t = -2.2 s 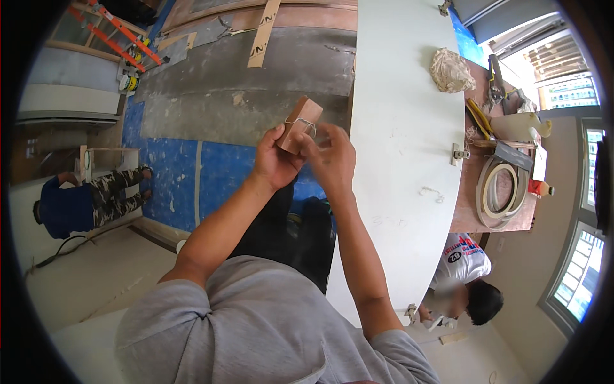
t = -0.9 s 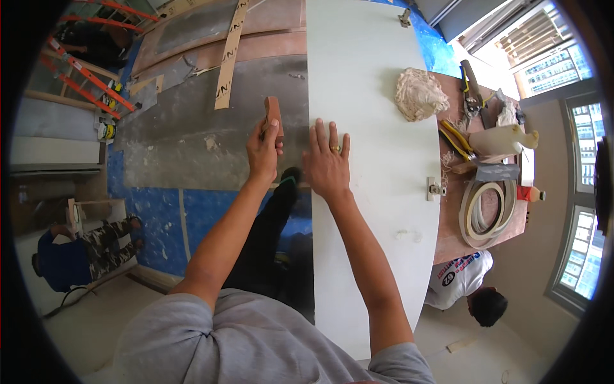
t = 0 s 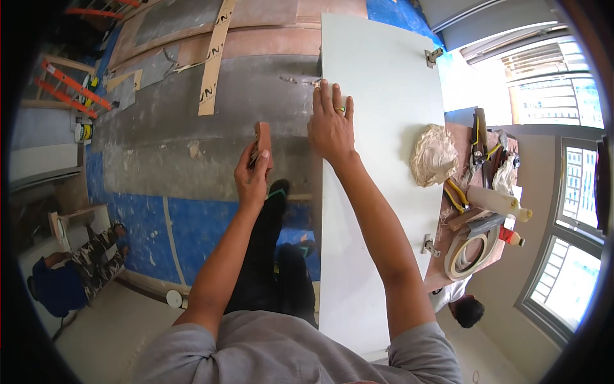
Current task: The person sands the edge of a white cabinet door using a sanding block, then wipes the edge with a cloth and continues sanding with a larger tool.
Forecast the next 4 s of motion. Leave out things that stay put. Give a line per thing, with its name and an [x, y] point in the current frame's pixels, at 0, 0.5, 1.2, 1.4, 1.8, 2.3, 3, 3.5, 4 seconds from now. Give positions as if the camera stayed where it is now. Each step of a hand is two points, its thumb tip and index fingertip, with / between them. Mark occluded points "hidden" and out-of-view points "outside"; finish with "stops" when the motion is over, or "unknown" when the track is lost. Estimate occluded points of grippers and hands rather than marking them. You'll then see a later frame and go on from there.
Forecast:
brown wooden block tool: [263, 141] [249, 129] [248, 131] [255, 136] [267, 162] [269, 187] [260, 211] [275, 191] [300, 229]
left hand: [265, 151]/[259, 142] [250, 139]/[244, 134] [248, 139]/[246, 136] [257, 144]/[254, 142] [268, 170]/[263, 161] [271, 201]/[265, 181] [261, 228]/[260, 203] [265, 205]/[280, 182] [281, 221]/[309, 227]
right hand: [317, 117]/[321, 89] [316, 65]/[321, 40] [316, 57]/[322, 36] [322, 117]/[325, 90] [318, 203]/[326, 177] [320, 259]/[324, 239] [317, 303]/[318, 288] [299, 285]/[322, 277] [300, 318]/[322, 328]

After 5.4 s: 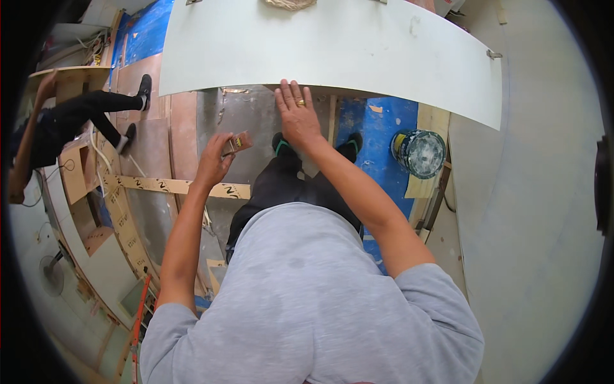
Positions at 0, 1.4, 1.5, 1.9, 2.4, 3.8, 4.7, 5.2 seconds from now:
white cabinet door with hinges: [331, 43] [331, 43] [331, 43] [331, 43] [331, 43] [331, 43] [331, 43] [340, 60]
brown wooden block tool: [237, 143] [307, 63] [307, 45] [307, 30] [299, 25] outside outside outside
crumpled beige rag: [291, 4] [291, 4] [291, 4] [291, 4] [291, 4] [291, 4] outside outside
left hand: [230, 156]/[231, 135] [297, 79]/[301, 58] [301, 59]/[297, 41] [306, 37]/[297, 30] [299, 31]/[289, 25] outside outside [190, 99]/[199, 95]
right hand: [288, 112]/[282, 87] [393, 120]/[395, 96] [402, 122]/[404, 99] [453, 132]/[466, 119] [484, 127]/[483, 127] [429, 149]/[428, 150] [433, 26]/[440, 14] [429, 28]/[435, 33]

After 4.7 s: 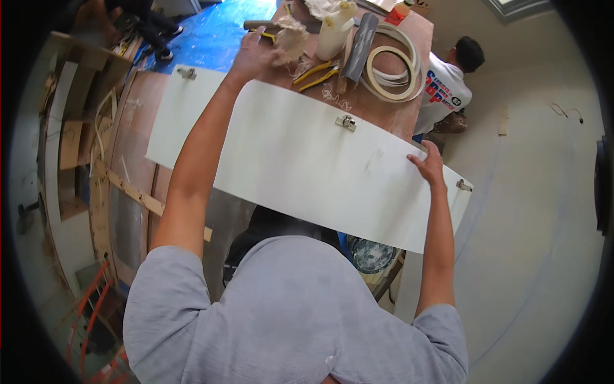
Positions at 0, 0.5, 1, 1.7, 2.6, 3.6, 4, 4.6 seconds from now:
white cabinet door with hinges: [317, 163] [315, 162] [311, 137] [347, 134] [336, 137] [321, 135] [321, 126] [349, 139]
crumpled beige rag: [291, 40] [305, 35] stops
left hand: [278, 49]/[263, 29] [176, 161]/[185, 157] [175, 143]/[182, 132] [238, 132]/[248, 120] [246, 123]/[257, 113] [200, 78]/[199, 74] [212, 65]/[214, 65] [229, 42]/[228, 41]
right hand: [410, 156]/[424, 142] [407, 156]/[415, 157] [463, 175]/[473, 179] [498, 216]/[504, 217] [454, 215]/[473, 207] [459, 223]/[474, 219] [461, 226]/[477, 221] [456, 229]/[469, 222]

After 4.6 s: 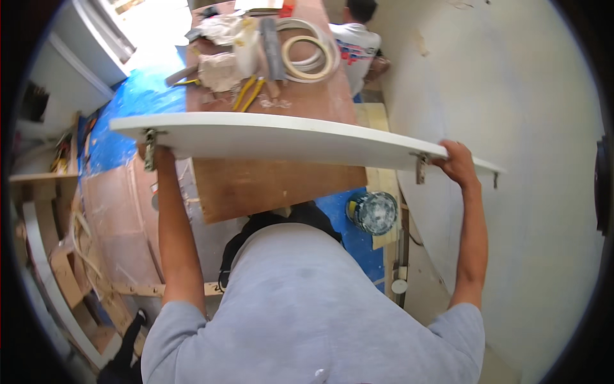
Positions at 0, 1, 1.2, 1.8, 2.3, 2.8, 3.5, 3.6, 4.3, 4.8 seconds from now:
white cabinet door with hinges: [307, 142] [285, 125] [288, 133] [280, 114] [226, 93] [205, 95] [185, 65] [184, 64] [192, 61] [171, 75]
left hand: [157, 111]/[156, 111] [168, 86]/[168, 86] [167, 86]/[169, 85] [186, 81]/[179, 82] [185, 71]/[198, 75] [188, 75]/[195, 78] [182, 36]/[185, 37] [204, 20]/[207, 20] [249, 15]/[250, 14] outside
right hand: [433, 165]/[441, 154] [385, 153]/[396, 134] [383, 159]/[402, 152] [347, 149]/[357, 122] [188, 68]/[182, 28] [168, 64]/[168, 45] [174, 77]/[156, 67] [169, 78]/[152, 68] [159, 80]/[148, 62] [163, 76]/[151, 67]

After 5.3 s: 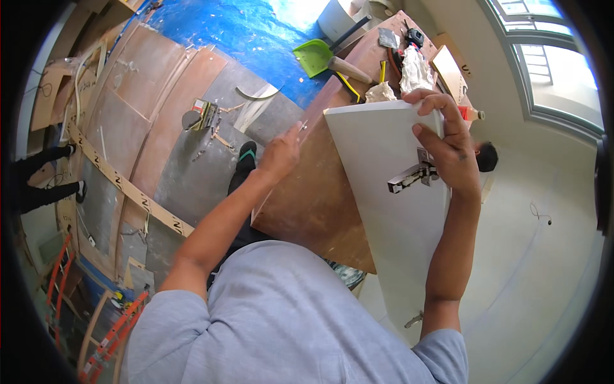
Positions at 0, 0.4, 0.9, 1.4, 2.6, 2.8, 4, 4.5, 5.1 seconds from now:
white cabinet door with hinges: [398, 197] [392, 201] [393, 197] [393, 199] [395, 199] [389, 195] [405, 207] [391, 239] [393, 271]
metal utility knife: [301, 127] [318, 119] [317, 119] [319, 116] [315, 120] [307, 121] [333, 88] [297, 23] [301, 0]
left hand: [296, 138]/[298, 118] [307, 139]/[314, 118] [303, 141]/[315, 119] [304, 139]/[315, 116] [297, 149]/[308, 123] [299, 140]/[300, 117] [348, 92]/[355, 91] [319, 45]/[331, 45] [320, 25]/[323, 21]
right hand: [416, 130]/[419, 111] [415, 130]/[419, 111] [412, 130]/[416, 112] [409, 131]/[413, 114] [407, 131]/[409, 116] [408, 133]/[411, 115] [393, 128]/[419, 76] [419, 247]/[453, 188] [403, 320]/[414, 320]

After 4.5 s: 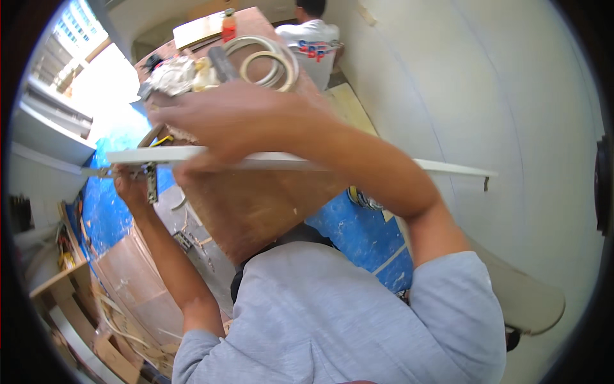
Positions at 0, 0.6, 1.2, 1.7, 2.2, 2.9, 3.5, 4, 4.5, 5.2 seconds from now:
white cabinet door with hinges: [288, 161] [351, 167] [319, 183] [232, 207] [252, 226] [278, 275] [267, 273] [276, 267] [310, 228] [307, 210]
metal utility knife: [104, 173] [92, 165] hidden hidden hidden hidden outside [300, 372] [247, 198] [254, 150]
left hand: [120, 162]/[126, 150] [109, 157]/[113, 147] [63, 235]/[66, 220] [122, 349]/[122, 339] [200, 383]/[201, 376] outside outside outside/[262, 363] [227, 199]/[243, 174] [286, 163]/[267, 150]
right hand: [197, 175]/[183, 111] [429, 181]/[439, 167] [404, 188]/[416, 175] [273, 226]/[275, 210] [274, 234]/[265, 219] [280, 265]/[268, 253] [295, 189]/[281, 163] [294, 192]/[279, 170] [294, 171]/[273, 159] [284, 168]/[263, 145]

